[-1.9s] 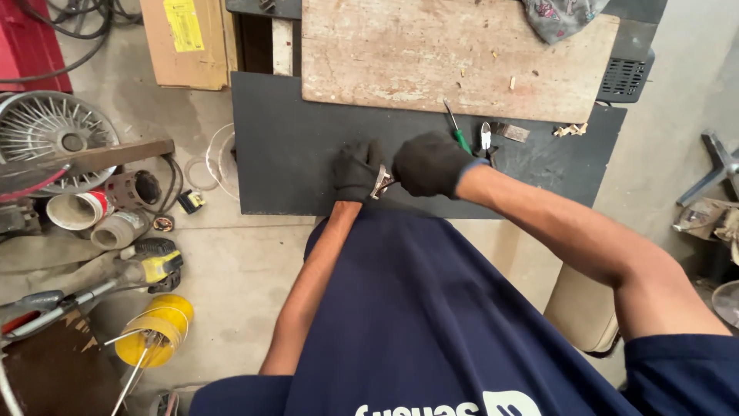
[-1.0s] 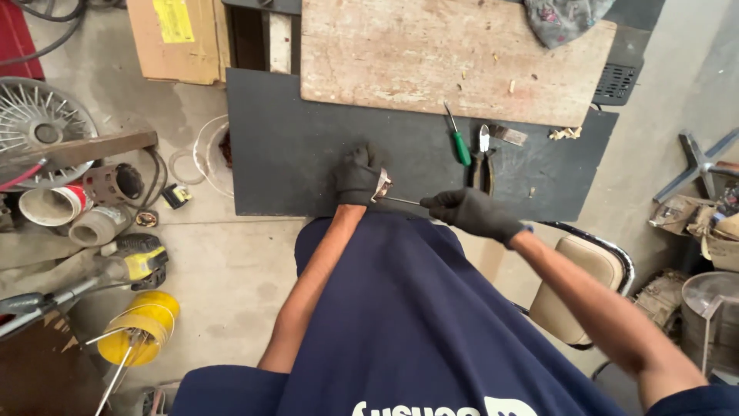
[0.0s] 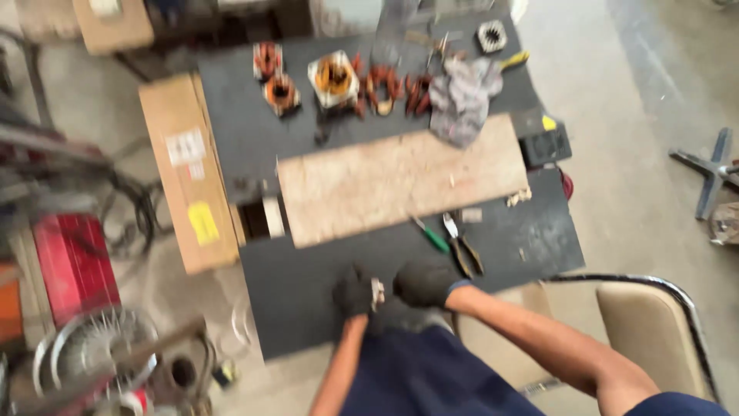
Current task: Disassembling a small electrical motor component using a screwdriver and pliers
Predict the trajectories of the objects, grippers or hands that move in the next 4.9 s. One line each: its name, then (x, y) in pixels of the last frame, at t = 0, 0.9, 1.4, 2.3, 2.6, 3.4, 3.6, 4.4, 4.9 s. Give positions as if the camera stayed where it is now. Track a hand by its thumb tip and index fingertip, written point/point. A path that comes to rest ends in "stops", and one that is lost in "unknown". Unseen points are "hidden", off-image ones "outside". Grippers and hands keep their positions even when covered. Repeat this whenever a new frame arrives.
small motor stator with copper windings: (376, 294) (378, 288) (375, 289) (369, 281) (373, 278) (385, 279) (386, 283) (382, 286) (380, 287)
red-handled screwdriver: hidden (409, 309) (448, 317) (399, 287) (385, 286) (374, 279) (383, 290) (369, 285) (387, 288)
left hand: (358, 265)/(359, 280) (358, 261)/(364, 278) (357, 277)/(358, 282) (385, 276)/(349, 281) (389, 275)/(355, 279) (401, 282)/(360, 283) (403, 284)/(361, 285) (397, 286)/(360, 283) (393, 290)/(359, 285)
right hand: (400, 285)/(401, 275) (419, 324)/(418, 316) (456, 334)/(454, 318) (414, 294)/(407, 284) (404, 290)/(399, 279) (395, 288)/(395, 280) (409, 311)/(402, 290) (386, 295)/(391, 288) (406, 308)/(403, 296)

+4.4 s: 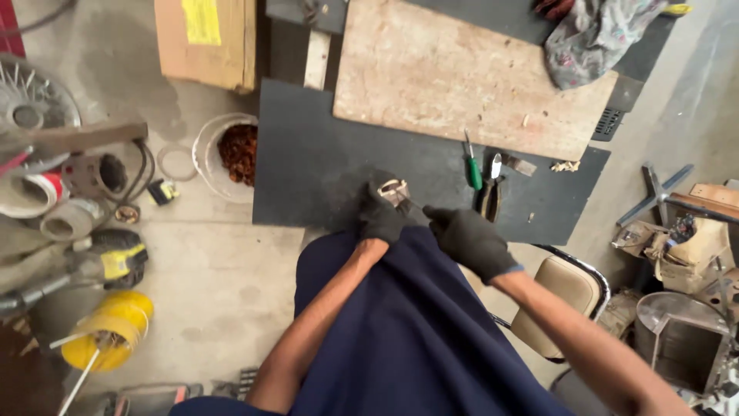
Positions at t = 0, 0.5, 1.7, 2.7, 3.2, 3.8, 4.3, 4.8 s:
small motor stator with copper windings: (394, 193) (388, 191) (386, 193) (378, 192) (370, 199) (382, 197) (378, 198) (372, 192)
red-handled screwdriver: (421, 209) (426, 214) (447, 177) stops
cutting pliers with yellow-black handles: (492, 185) (492, 185) (500, 182) (462, 223) (428, 224) (416, 209) (424, 217) (421, 212)
left hand: (409, 199)/(371, 180) (401, 200)/(366, 178) (379, 207)/(376, 183) (380, 199)/(368, 181) (372, 216)/(357, 200) (394, 197)/(378, 202) (384, 192)/(366, 192) (378, 190)/(359, 190)
right hand: (428, 223)/(428, 214) (433, 238)/(430, 223) (466, 191)/(472, 180) (455, 250)/(448, 236) (436, 247)/(423, 219) (422, 228)/(420, 211) (418, 220)/(424, 219) (412, 213)/(418, 210)

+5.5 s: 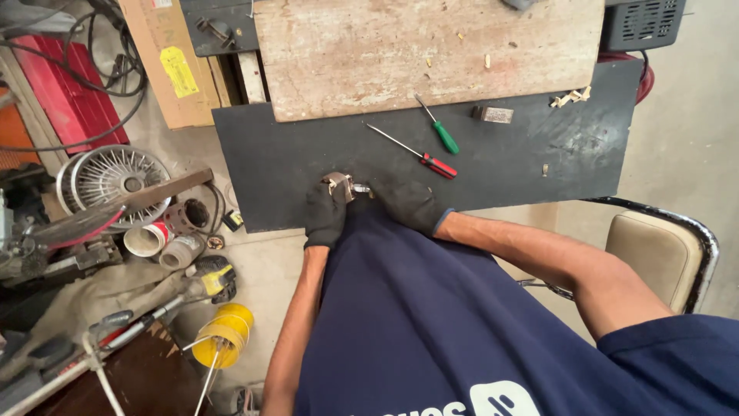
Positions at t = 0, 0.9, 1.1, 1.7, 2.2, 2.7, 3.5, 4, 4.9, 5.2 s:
small motor stator with copper windings: (338, 186) (340, 184) (341, 189) (341, 197) (337, 192) (333, 193) (323, 194) (320, 196) (332, 193) (330, 195)
cutting pliers with yellow-black handles: (369, 191) (370, 188) (370, 191) (374, 193) (370, 189) (362, 186) (374, 189) (372, 205) (366, 204) (357, 206)
left hand: (342, 184)/(330, 193) (330, 169)/(330, 186) (321, 178)/(326, 192) (324, 188)/(319, 189) (326, 189)/(319, 191) (315, 184)/(324, 198) (300, 180)/(310, 194) (287, 185)/(302, 190) (308, 159)/(313, 175) (305, 163)/(310, 178)
right hand: (375, 200)/(370, 179) (366, 199)/(369, 187) (361, 190)/(364, 183) (376, 200)/(366, 183) (369, 190)/(358, 177) (364, 184)/(351, 155) (381, 198)/(374, 180) (374, 221)/(377, 210) (370, 237)/(361, 208) (349, 226)/(360, 220)

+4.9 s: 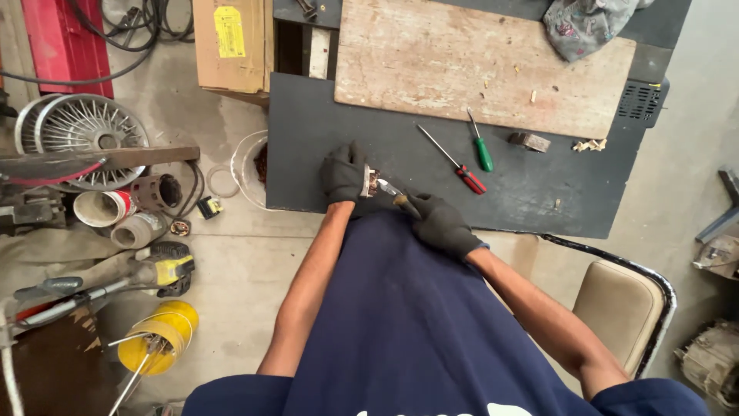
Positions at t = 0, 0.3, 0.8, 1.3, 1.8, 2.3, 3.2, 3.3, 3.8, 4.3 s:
green-handled screwdriver: (479, 141) (479, 141) (479, 141) (479, 141) (479, 141) (479, 141) (479, 141) (479, 141) (444, 170) (382, 185)
cutting pliers with yellow-black handles: (400, 199) (395, 196) (391, 188) (383, 189) (393, 190) (428, 190) (426, 167) stops
right hand: (409, 227)/(401, 199) (398, 209)/(404, 208) (412, 202)/(406, 199) (396, 202)/(394, 202) (398, 197)/(403, 197) (436, 221)/(427, 202) (460, 181)/(464, 164) (465, 168)/(469, 158) (443, 184)/(434, 158) (401, 194)/(384, 177)

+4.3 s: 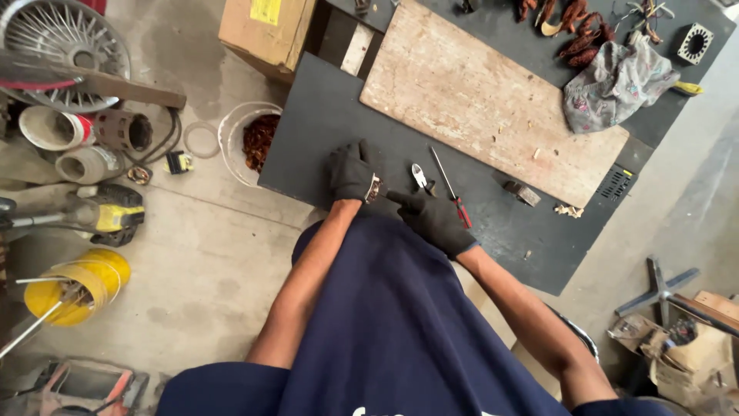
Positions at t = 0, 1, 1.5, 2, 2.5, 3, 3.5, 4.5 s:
right hand: (401, 209)/(390, 189) (396, 189)/(393, 194) (392, 215)/(385, 199) (392, 208)/(388, 199) (376, 210)/(379, 209) (378, 207)/(377, 206) (371, 202)/(375, 197) (377, 206)/(374, 204)

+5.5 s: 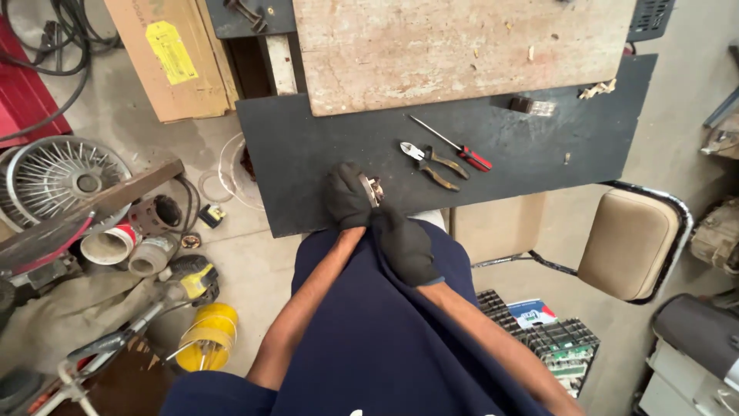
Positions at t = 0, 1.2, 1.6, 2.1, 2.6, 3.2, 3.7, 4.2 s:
green-handled screwdriver: hidden (390, 209) (388, 209) (381, 212) (379, 221) (408, 201) (490, 130) (504, 136)
left hand: (344, 164)/(357, 177) (340, 165)/(351, 176) (345, 166)/(355, 174) (351, 170)/(335, 163) (336, 167)/(356, 173) (339, 165)/(357, 170) (338, 161)/(347, 170) (341, 170)/(348, 175)
right hand: (376, 214)/(380, 212) (393, 215)/(391, 214) (383, 214)/(385, 210) (380, 215)/(383, 211) (377, 211)/(379, 211) (408, 204)/(410, 198) (496, 143)/(493, 124) (466, 166)/(467, 147)

